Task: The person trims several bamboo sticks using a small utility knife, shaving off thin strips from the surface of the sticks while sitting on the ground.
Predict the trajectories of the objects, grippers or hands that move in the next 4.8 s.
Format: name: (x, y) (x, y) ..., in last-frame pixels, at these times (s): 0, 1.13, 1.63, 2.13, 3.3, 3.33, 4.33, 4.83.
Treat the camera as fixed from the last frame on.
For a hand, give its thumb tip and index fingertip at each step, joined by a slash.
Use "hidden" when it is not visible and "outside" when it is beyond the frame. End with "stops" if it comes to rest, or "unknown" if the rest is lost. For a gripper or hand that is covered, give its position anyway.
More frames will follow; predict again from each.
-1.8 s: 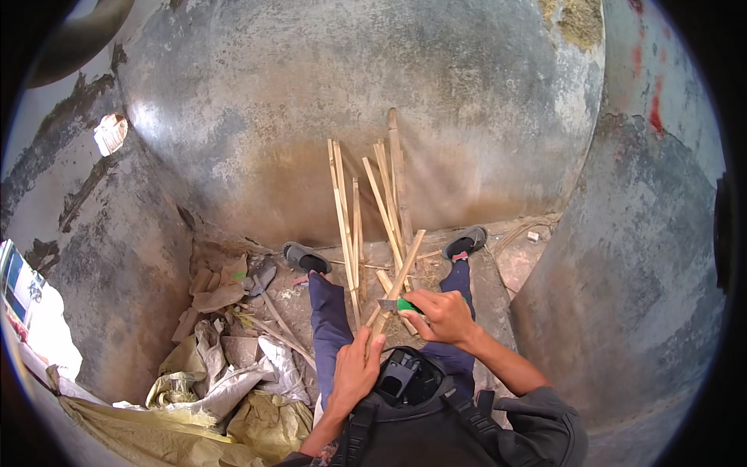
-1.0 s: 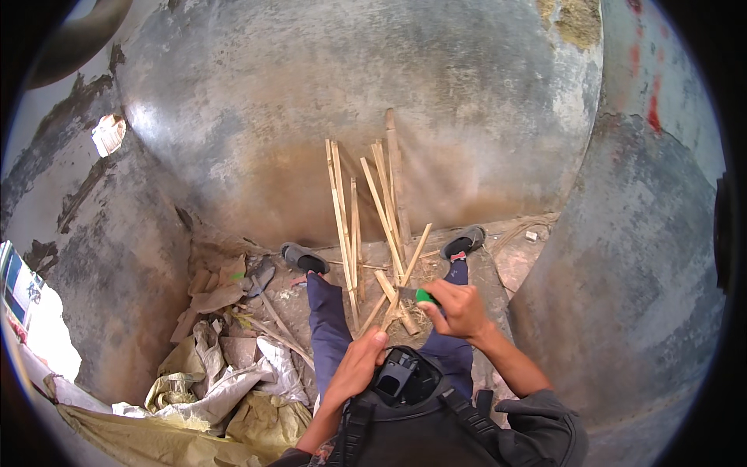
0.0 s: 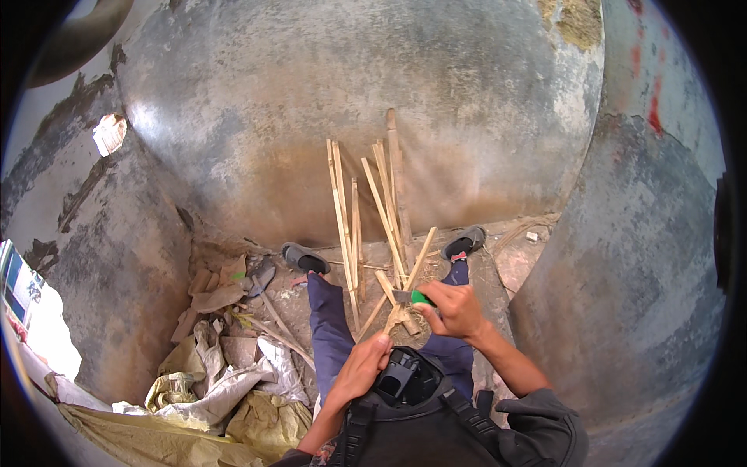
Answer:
green utility knife: (419, 298) (411, 300) (457, 255) (414, 293) (413, 290) (425, 272) (413, 290) (458, 257)
left hand: (381, 335)/(385, 355) (381, 332)/(382, 347) (372, 334)/(372, 352) (382, 335)/(380, 343) (379, 335)/(374, 341) (379, 337)/(374, 343) (386, 337)/(374, 338) (377, 340)/(369, 344)
right hand: (416, 304)/(420, 293) (408, 309)/(412, 296) (451, 260)/(454, 253) (415, 299)/(419, 288) (411, 296)/(415, 285) (426, 279)/(430, 270) (411, 298)/(416, 285) (454, 261)/(456, 255)

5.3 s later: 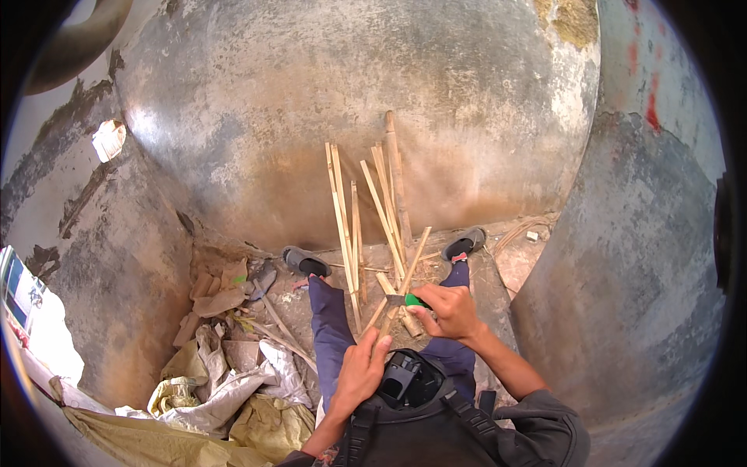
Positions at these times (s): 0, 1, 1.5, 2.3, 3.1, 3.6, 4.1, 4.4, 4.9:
green utility knife: (412, 300) (417, 295) (450, 273) (455, 237) (411, 301) (415, 281) (455, 263) (409, 303) (409, 294)
right hand: (414, 303)/(418, 291) (413, 301)/(417, 289) (446, 278)/(449, 271) (448, 248)/(451, 243) (409, 308)/(413, 296) (422, 279)/(425, 269) (451, 266)/(453, 262) (407, 310)/(412, 298) (413, 294)/(419, 283)

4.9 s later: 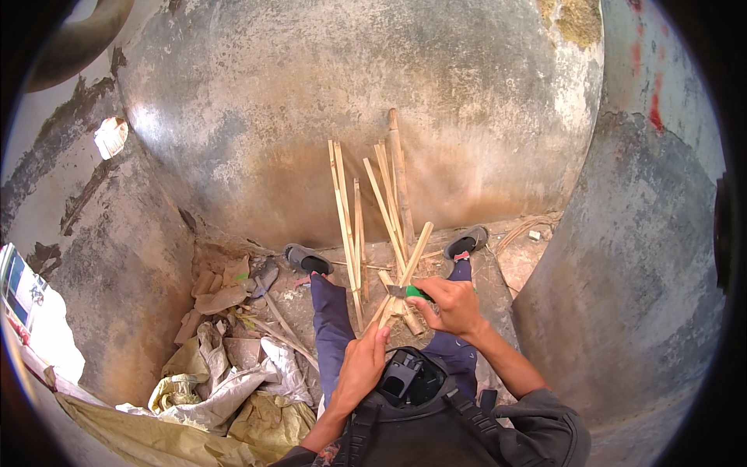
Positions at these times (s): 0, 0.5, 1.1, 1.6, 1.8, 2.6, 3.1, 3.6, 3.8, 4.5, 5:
green utility knife: (412, 292) (444, 277) (411, 299) (482, 228) (444, 275) (411, 305) (480, 232) (413, 309) (414, 307) (448, 284) (420, 303)
left hand: (383, 328)/(384, 338) (379, 330)/(383, 345) (388, 326)/(382, 335) (382, 339)/(378, 347) (384, 337)/(386, 342) (389, 334)/(391, 328) (379, 347)/(381, 342) (392, 336)/(382, 336) stops
right hand: (416, 292)/(422, 281) (440, 282)/(444, 274) (409, 308)/(415, 297) (476, 231)/(476, 232) (441, 279)/(445, 272) (407, 313)/(413, 301) (473, 240)/(478, 237) (409, 318)/(415, 305) (411, 317)/(416, 303) (441, 289)/(448, 280) (416, 311)/(423, 298)

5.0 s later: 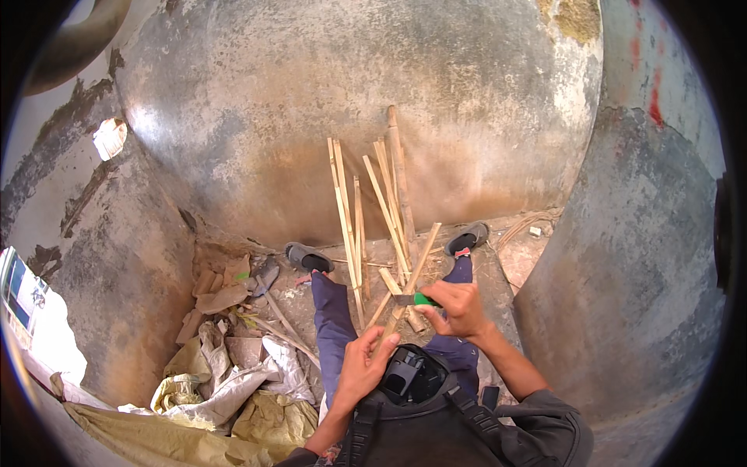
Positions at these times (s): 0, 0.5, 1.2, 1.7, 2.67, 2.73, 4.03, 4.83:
green utility knife: (420, 300) (471, 240) (432, 280) (435, 278) (419, 291) (419, 290) (427, 292) (420, 302)
flat split bamboo stick: (403, 302) (397, 309) (400, 314) (383, 307) (393, 303) (393, 303) (401, 306) (401, 307)
left hand: (396, 336)/(395, 340) (386, 337)/(394, 353) (388, 324)/(402, 338) (376, 317)/(388, 330) (383, 326)/(386, 341) (383, 326)/(385, 341) (386, 329)/(391, 349) (401, 330)/(398, 335)
right hand: (416, 308)/(423, 295) (469, 242)/(472, 239) (434, 286)/(435, 269) (432, 284)/(434, 271) (414, 300)/(420, 285) (414, 299)/(420, 284) (423, 300)/(429, 287) (413, 311)/(421, 298)

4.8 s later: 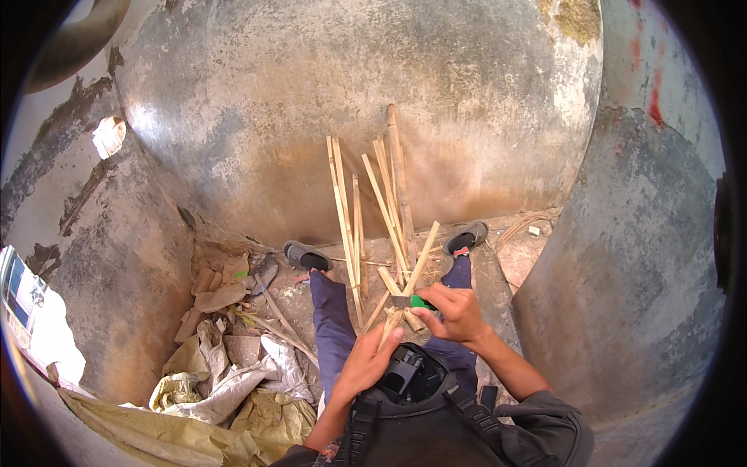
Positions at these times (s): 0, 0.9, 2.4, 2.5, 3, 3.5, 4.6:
green utility knife: (418, 301) (411, 301) (437, 263) (441, 256) (474, 229) (413, 300) (414, 300)
flat split bamboo stick: (399, 306) (392, 308) (392, 312) (391, 312) (383, 315) (395, 307) (394, 306)
left hand: (400, 329)/(397, 335) (389, 328)/(386, 339) (387, 330)/(382, 346) (385, 331)/(380, 347) (381, 332)/(377, 345) (389, 325)/(383, 332) (395, 329)/(384, 332)
right hand: (412, 311)/(419, 297) (407, 310)/(414, 297) (427, 275)/(433, 264) (436, 263)/(442, 253) (470, 236)/(473, 233) (409, 310)/(415, 298) (410, 310)/(416, 298)

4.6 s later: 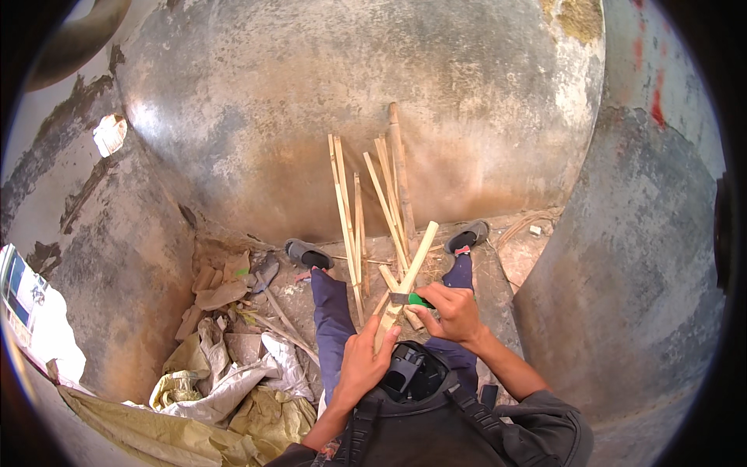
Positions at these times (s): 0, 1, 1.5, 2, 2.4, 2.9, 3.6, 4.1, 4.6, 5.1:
green utility knife: (416, 299) (440, 276) (419, 294) (483, 226) (462, 252) (465, 238) (464, 247) (457, 255) (462, 259) (420, 302)
left hand: (396, 327)/(385, 330) (394, 333)/(379, 336) (395, 332)/(380, 336) (395, 338)/(380, 343) (380, 315)/(394, 340) (388, 323)/(408, 341) (402, 332)/(399, 332) (397, 323)/(411, 331) (396, 324)/(409, 331) (390, 317)/(397, 323)
right hand: (411, 309)/(418, 297) (434, 281)/(441, 272) (414, 302)/(421, 289) (479, 230)/(483, 228) (440, 250)/(430, 240) (437, 233)/(432, 238) (435, 248)/(424, 238) (428, 257)/(416, 251) (452, 263)/(447, 252) (417, 311)/(420, 295)

